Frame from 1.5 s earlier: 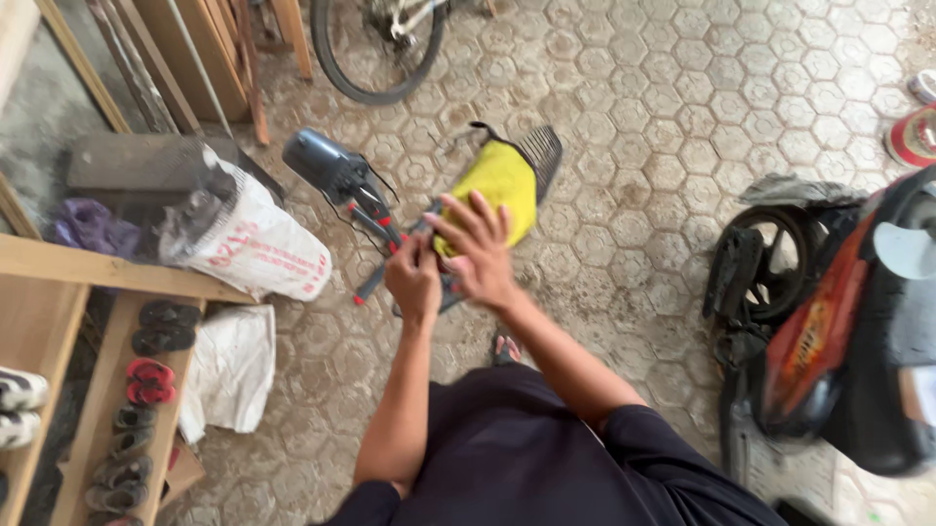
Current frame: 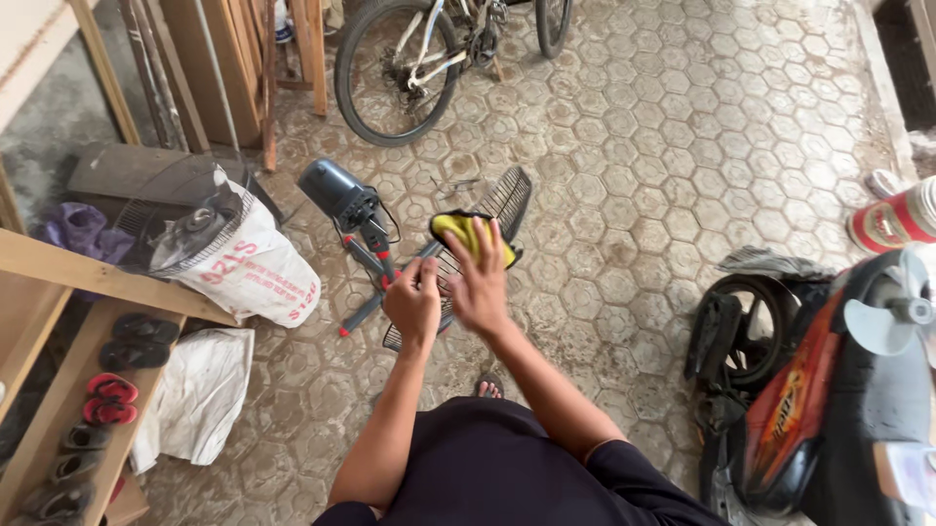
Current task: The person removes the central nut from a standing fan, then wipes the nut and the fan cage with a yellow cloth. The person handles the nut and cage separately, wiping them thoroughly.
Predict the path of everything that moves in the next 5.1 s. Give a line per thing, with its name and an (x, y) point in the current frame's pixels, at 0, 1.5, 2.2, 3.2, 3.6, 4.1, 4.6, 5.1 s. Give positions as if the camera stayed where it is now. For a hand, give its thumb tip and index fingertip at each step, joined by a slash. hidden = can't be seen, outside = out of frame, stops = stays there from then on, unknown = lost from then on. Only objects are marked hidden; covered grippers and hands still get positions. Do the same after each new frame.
black wire fan cage: (459, 259) (478, 274) (490, 293) (484, 214) (467, 248) (468, 245) (479, 259) (485, 275)
yellow cloth: (471, 238) (458, 285) (512, 262) (482, 217) (524, 189) (526, 197) (544, 232) (511, 260)
left hand: (434, 258)/(440, 270) (426, 266)/(431, 264) (439, 263)/(449, 275) (429, 247)/(440, 246) (423, 254)/(432, 272) (431, 247)/(436, 268) (419, 263)/(424, 284) (503, 238)/(496, 241)
right hand: (472, 259)/(462, 227) (460, 233)/(462, 221) (498, 221)/(494, 219) (460, 250)/(476, 207) (524, 191)/(521, 160) (502, 208)/(511, 171) (557, 178)/(552, 187) (514, 212)/(526, 211)

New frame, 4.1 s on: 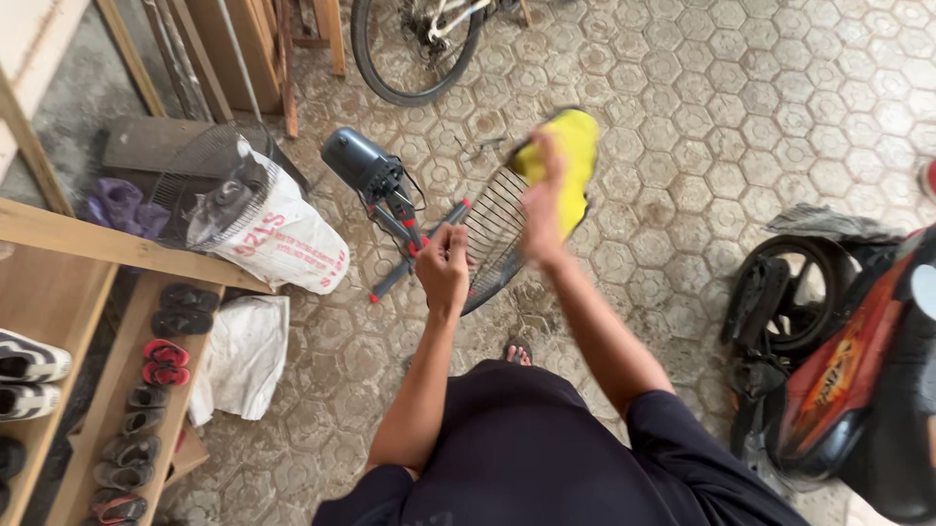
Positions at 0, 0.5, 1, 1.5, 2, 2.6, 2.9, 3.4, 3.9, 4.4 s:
black wire fan cage: (500, 222) (512, 236) (520, 257) (551, 239) (568, 238) (576, 215) (574, 207) (562, 227) (587, 225) (586, 209)
yellow cloth: (565, 168) (581, 203) (548, 241) (599, 194) (623, 190) (625, 152) (575, 215) (551, 218) (584, 253) (567, 247)
left hand: (461, 226)/(467, 247) (449, 243)/(454, 265) (540, 218)/(532, 220) (531, 224)/(532, 237) (535, 232)/(533, 254) (525, 241)/(534, 256) (524, 248)/(531, 255) (514, 255)/(524, 262) (519, 248)/(524, 255) (506, 249)/(517, 254)
right hand: (537, 182)/(547, 140) (598, 143)/(591, 153) (553, 189)/(565, 187) (616, 197)/(601, 154) (638, 162)/(632, 127) (625, 156)/(634, 125) (577, 210)/(587, 176) (543, 207)/(559, 196) (546, 251)/(532, 235) (545, 264)/(545, 222)

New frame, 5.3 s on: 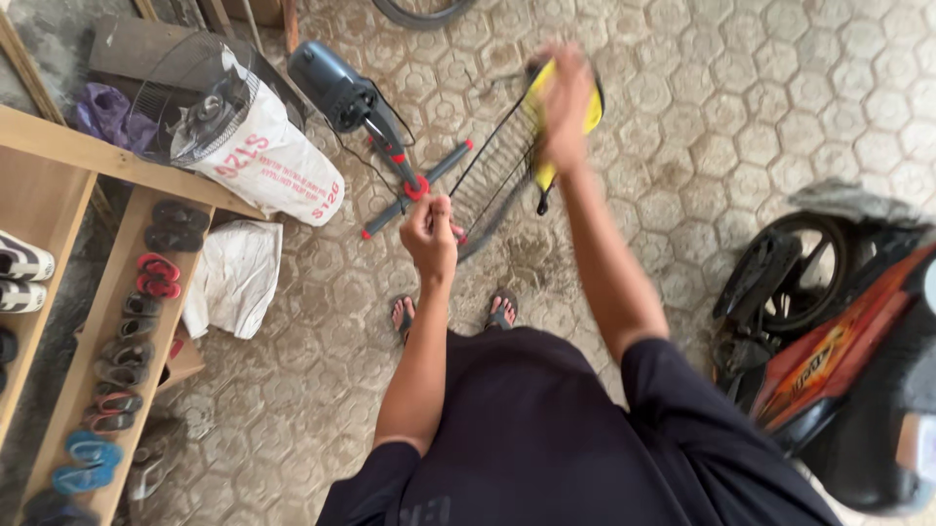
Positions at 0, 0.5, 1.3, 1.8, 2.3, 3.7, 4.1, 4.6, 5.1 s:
black wire fan cage: (500, 172) (498, 180) (483, 188) (517, 164) (554, 134) (501, 187) (505, 169) (507, 178) (506, 177)
yellow cloth: (563, 114) (554, 119) (577, 144) (540, 141) (575, 114) (524, 137) (540, 133) (562, 98) (571, 116)
left hand: (441, 198)/(449, 211) (448, 193)/(456, 210) (390, 189)/(403, 195) (503, 144)/(503, 163) (482, 178)/(497, 191) (475, 187)/(474, 201) (465, 183)/(470, 205) (445, 188)/(453, 210) (442, 197)/(449, 216)
right hand: (535, 91)/(547, 51) (558, 97)/(570, 67) (587, 87)/(573, 118) (562, 112)/(555, 94) (605, 64)/outside (521, 158)/(525, 115) (525, 186)/(534, 123) (530, 107)/(524, 70) (601, 67)/(580, 50)

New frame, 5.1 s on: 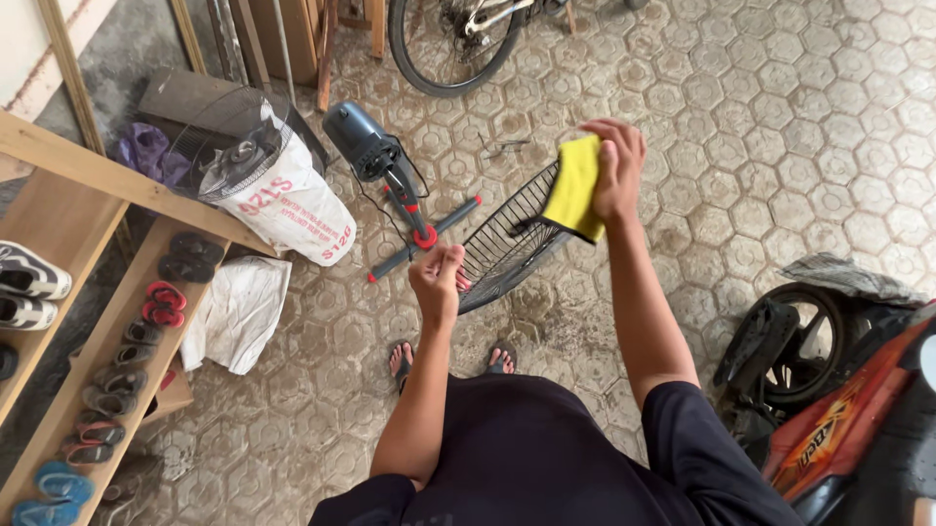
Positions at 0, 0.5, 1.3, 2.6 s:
black wire fan cage: (515, 237) (500, 239) (540, 205) (510, 241)
yellow cloth: (576, 187) (575, 223) (561, 207) (570, 187)
left hand: (455, 250)/(460, 268) (428, 237)/(435, 244) (496, 217)/(496, 239) (474, 240)/(471, 261)
right hand: (604, 149)/(585, 133) (594, 159)/(594, 198) (543, 229)/(559, 170) (581, 164)/(589, 155)

